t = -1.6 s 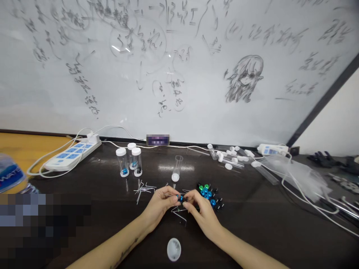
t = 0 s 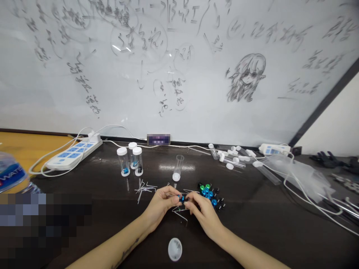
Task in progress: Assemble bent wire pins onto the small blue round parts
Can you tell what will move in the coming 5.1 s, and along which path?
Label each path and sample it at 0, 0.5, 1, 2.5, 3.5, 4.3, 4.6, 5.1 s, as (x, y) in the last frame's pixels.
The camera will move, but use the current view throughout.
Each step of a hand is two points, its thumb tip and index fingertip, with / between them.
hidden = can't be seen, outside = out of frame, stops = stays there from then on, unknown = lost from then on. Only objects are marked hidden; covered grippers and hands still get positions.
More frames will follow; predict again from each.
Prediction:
right hand: (186, 201)/(187, 207) (189, 197)/(189, 213) (187, 201)/(187, 201) (185, 202)/(186, 200) (187, 200)/(188, 206) (188, 200)/(190, 213) (187, 201)/(187, 193) (188, 201)/(186, 192)

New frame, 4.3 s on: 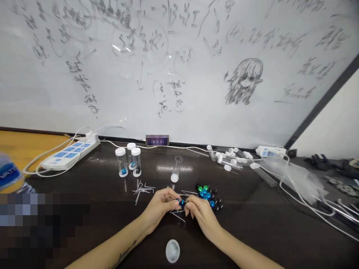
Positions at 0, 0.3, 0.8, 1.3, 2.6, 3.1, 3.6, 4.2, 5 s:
left hand: (181, 204)/(179, 200) (177, 197)/(177, 195) (177, 196)/(176, 194) (177, 197)/(177, 195) (180, 201)/(179, 198) stops
right hand: (186, 201)/(187, 214) (185, 202)/(185, 195) (186, 202)/(184, 193) (185, 203)/(184, 196) (184, 205)/(187, 206) (183, 207)/(187, 206) (184, 206)/(188, 210) (184, 204)/(187, 208) (185, 203)/(188, 215)

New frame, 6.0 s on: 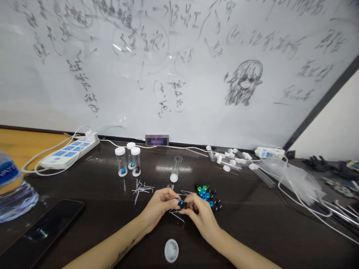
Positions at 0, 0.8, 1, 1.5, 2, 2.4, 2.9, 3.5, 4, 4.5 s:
right hand: (182, 208)/(186, 208) (184, 204)/(184, 196) (185, 203)/(186, 207) (184, 206)/(186, 207) (184, 206)/(186, 207) (184, 205)/(186, 209) (184, 203)/(186, 210) (183, 205)/(187, 210) (185, 202)/(187, 214) (187, 199)/(192, 217)

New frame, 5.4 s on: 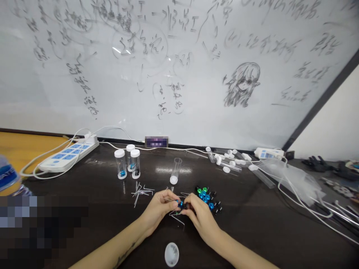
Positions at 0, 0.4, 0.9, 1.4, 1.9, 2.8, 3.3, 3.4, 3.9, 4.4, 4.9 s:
right hand: (183, 207)/(186, 211) (183, 206)/(185, 210) (185, 205)/(188, 217) (185, 204)/(186, 212) (184, 207)/(187, 215) (183, 207)/(186, 210) (183, 209)/(186, 210) (185, 207)/(189, 216) (185, 208)/(189, 219) (183, 206)/(182, 204) (185, 205)/(182, 200)

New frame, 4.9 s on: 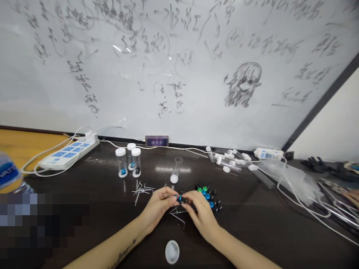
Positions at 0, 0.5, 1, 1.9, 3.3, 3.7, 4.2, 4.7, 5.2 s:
right hand: (185, 204)/(182, 198) (187, 200)/(185, 200) (184, 204)/(182, 197) (186, 199)/(185, 206) (185, 204)/(183, 199) (185, 204)/(183, 198) (186, 200)/(182, 198) (185, 202)/(183, 201) (188, 198)/(188, 209)

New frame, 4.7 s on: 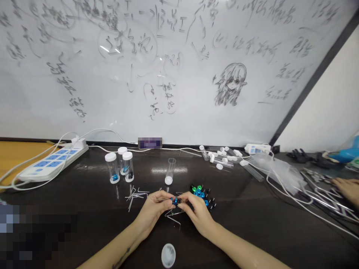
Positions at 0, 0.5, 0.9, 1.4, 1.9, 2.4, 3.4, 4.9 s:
right hand: (180, 203)/(178, 203) (182, 199)/(183, 210) (179, 203)/(179, 203) (181, 201)/(183, 208) (182, 200)/(181, 200) (180, 205)/(179, 204) (179, 207)/(181, 207) (179, 205)/(181, 209)

